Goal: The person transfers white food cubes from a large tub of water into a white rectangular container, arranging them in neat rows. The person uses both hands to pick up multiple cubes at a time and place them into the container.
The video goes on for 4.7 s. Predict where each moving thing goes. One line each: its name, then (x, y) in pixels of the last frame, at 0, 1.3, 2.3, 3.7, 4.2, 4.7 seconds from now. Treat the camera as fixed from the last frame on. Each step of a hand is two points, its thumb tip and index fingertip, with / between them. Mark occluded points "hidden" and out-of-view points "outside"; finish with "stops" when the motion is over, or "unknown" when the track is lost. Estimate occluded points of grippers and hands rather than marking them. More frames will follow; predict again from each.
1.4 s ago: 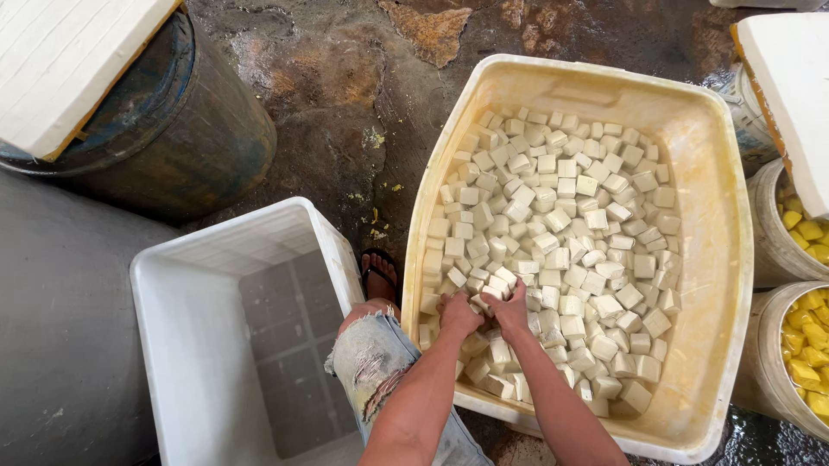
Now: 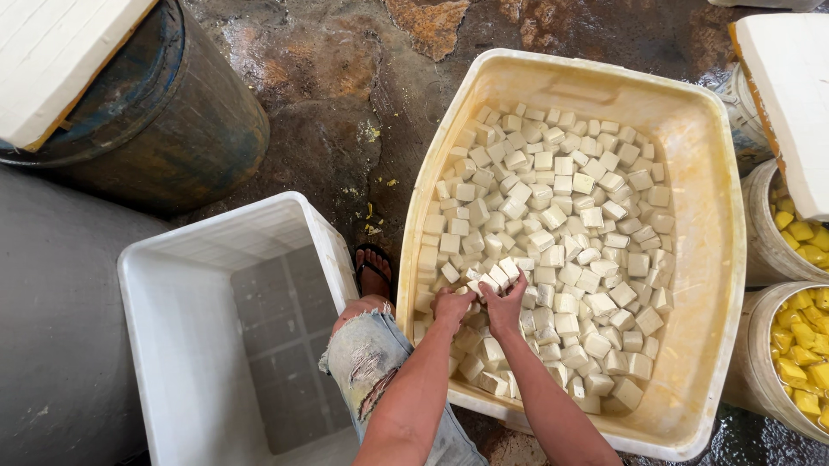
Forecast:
bunch of white tofu cubes: (497, 276) (374, 225) (334, 402) (372, 411) (367, 413) (366, 415)
pair of white tofu cubes: (465, 290) (330, 270) (307, 415) (353, 419) stops
left hand: (477, 292)/(454, 288) (335, 257)/(345, 241) (348, 411)/(330, 394) (370, 430)/(372, 404) (372, 424)/(377, 405) (367, 432)/(366, 409)
right hand: (480, 281)/(514, 263) (404, 207)/(391, 192) (351, 409)/(340, 404) (401, 414)/(384, 403) (382, 426)/(377, 409) (387, 427)/(386, 411)

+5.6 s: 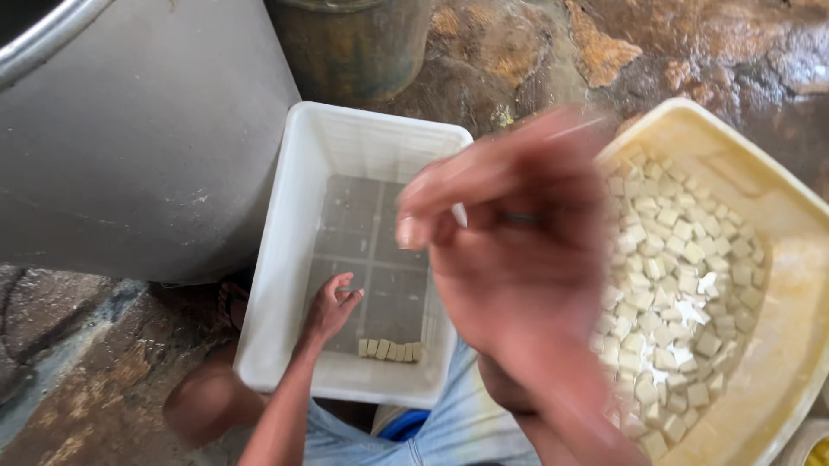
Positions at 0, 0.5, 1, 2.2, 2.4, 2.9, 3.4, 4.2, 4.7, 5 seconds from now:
single white tofu cube: hidden hidden hidden hidden hidden hidden hidden hidden (546, 344) (554, 328)
bunch of white tofu cubes: hidden hidden hidden hidden hidden hidden (590, 293) (632, 276) (623, 278) (635, 283)
left hand: (362, 290)/(349, 271) (353, 318)/(338, 303) (357, 323)/(339, 304) (359, 329)/(333, 307) (359, 329)/(336, 307) (546, 297)/(549, 267) (518, 342)/(522, 330) (522, 353)/(526, 344) (542, 354)/(541, 336) (557, 340)/(549, 318)

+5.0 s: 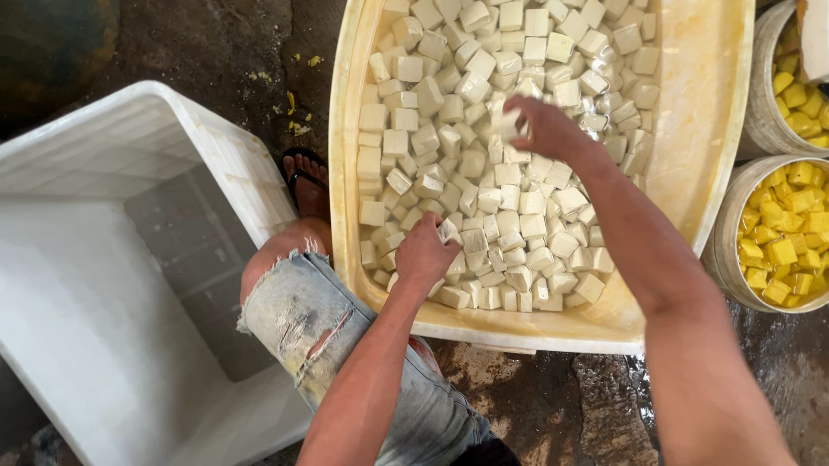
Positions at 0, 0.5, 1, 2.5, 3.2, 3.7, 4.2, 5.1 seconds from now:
single white tofu cube: (447, 232) (335, 206) (179, 364) (297, 354) (300, 359) (300, 358) (275, 362) (268, 360)
bunch of white tofu cubes: (514, 120) (501, 145) (462, 67) (285, 354) (283, 357) (285, 354) (278, 353) (278, 353)
left hand: (454, 243)/(438, 222) (338, 213)/(321, 189) (178, 371)/(158, 355) (284, 360)/(279, 347) (282, 362)/(287, 354) (296, 367)/(291, 350) (259, 352)/(240, 331) (255, 334)/(237, 325)
right hand: (510, 145)/(507, 112) (517, 162)/(485, 129) (463, 103)/(463, 42) (311, 353)/(285, 347) (307, 367)/(295, 347) (292, 369)/(291, 351) (140, 345)/(150, 324) (437, 194)/(446, 158)

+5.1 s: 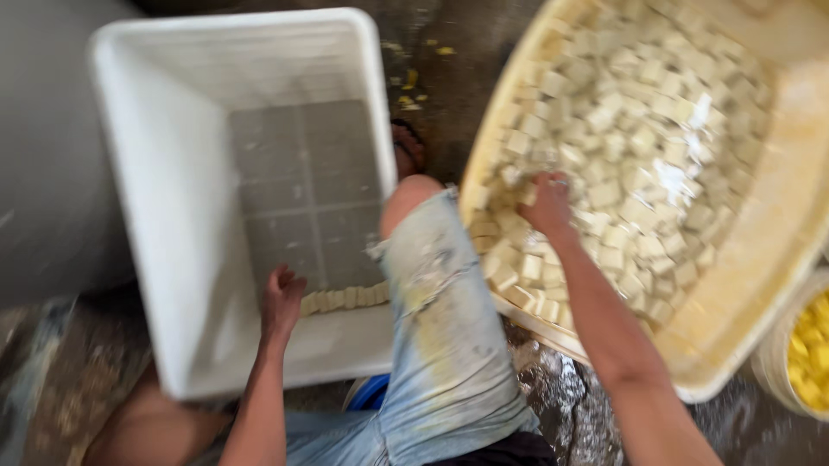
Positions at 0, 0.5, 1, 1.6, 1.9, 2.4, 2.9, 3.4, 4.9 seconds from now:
bunch of white tofu cubes: (532, 193) (554, 94) (172, 308) (203, 272) (259, 275) (264, 287) (269, 299) (273, 310) (273, 310)
left hand: (304, 276)/(285, 263) (262, 280)/(266, 262) (120, 339)/(176, 283) (151, 329)/(186, 269) (212, 275)/(177, 266) (239, 286)/(213, 276) (237, 284)/(216, 282) (195, 277)/(142, 261) (528, 217)/(519, 204)
right hand: (515, 205)/(535, 175) (554, 99)/(545, 81) (207, 339)/(161, 317) (202, 295)/(195, 256) (246, 289)/(246, 259) (278, 279)/(241, 267) (254, 271)/(223, 270) (395, 224)/(386, 194) (533, 263)/(530, 245)

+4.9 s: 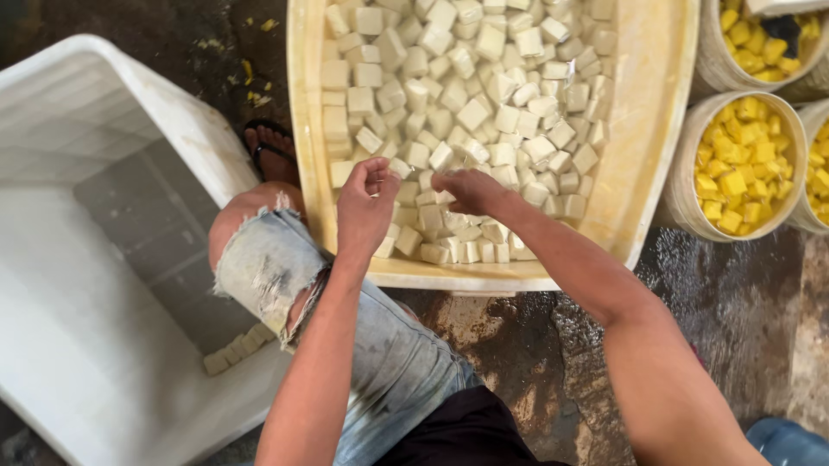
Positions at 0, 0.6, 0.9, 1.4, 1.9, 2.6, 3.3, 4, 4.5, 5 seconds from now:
bunch of white tofu cubes: hidden (500, 160) (501, 161) (556, 122) (536, 131) (551, 101) (529, 101) (68, 312) (299, 282) (318, 285)
left hand: (397, 175)/(387, 164) (400, 181)/(389, 167) (401, 186)/(389, 169) (411, 193)/(398, 175) (407, 180)/(401, 164) (160, 370)/(166, 364) (195, 349)/(200, 345) (206, 308)/(203, 307) (289, 299)/(277, 276) (337, 290)/(319, 269)
right hand: (449, 207)/(438, 190) (487, 177)/(501, 155) (483, 182)/(509, 152) (540, 144)/(564, 110) (518, 155)/(538, 111) (529, 117)/(567, 80) (517, 121)/(548, 77) (112, 309)/(76, 264) (310, 281)/(296, 280) (335, 286)/(311, 276)

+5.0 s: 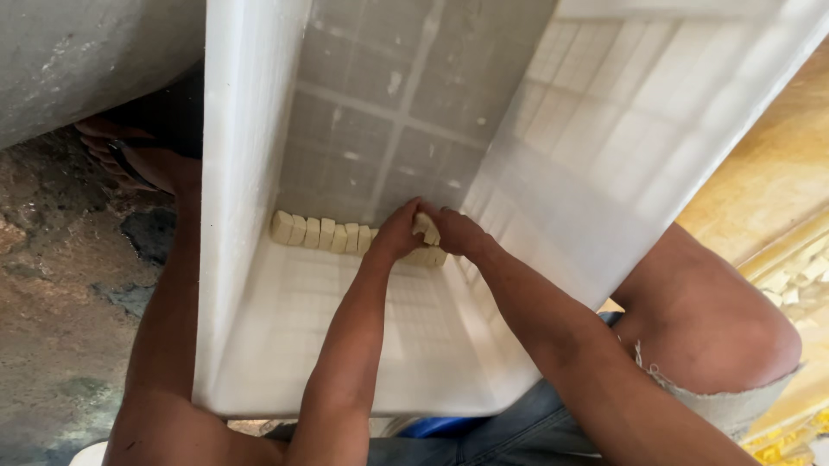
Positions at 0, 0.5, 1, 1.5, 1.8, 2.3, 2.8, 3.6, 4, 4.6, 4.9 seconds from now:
bunch of white tofu cubes: hidden hidden hidden hidden (668, 255) (654, 224) (639, 228) (599, 212) (635, 213) (758, 193) (365, 212)
left hand: (428, 240)/(424, 202) (424, 244)/(416, 224) (422, 204)/(411, 179) (771, 281)/(800, 243) (739, 271)/(763, 231) (738, 301)/(748, 259) (736, 300)/(742, 261) (735, 303)/(748, 266) (748, 306)/(757, 271) (311, 173)/(298, 151) (292, 204)/(195, 160)
right hand: (437, 241)/(417, 206) (431, 243)/(429, 232) (385, 181)/(383, 108) (639, 246)/(677, 226) (657, 248)/(697, 245) (637, 222)/(665, 219) (617, 238)/(639, 222) (575, 240)/(607, 205) (613, 225)/(656, 200) (727, 265)/(819, 109) (367, 244)/(342, 186)

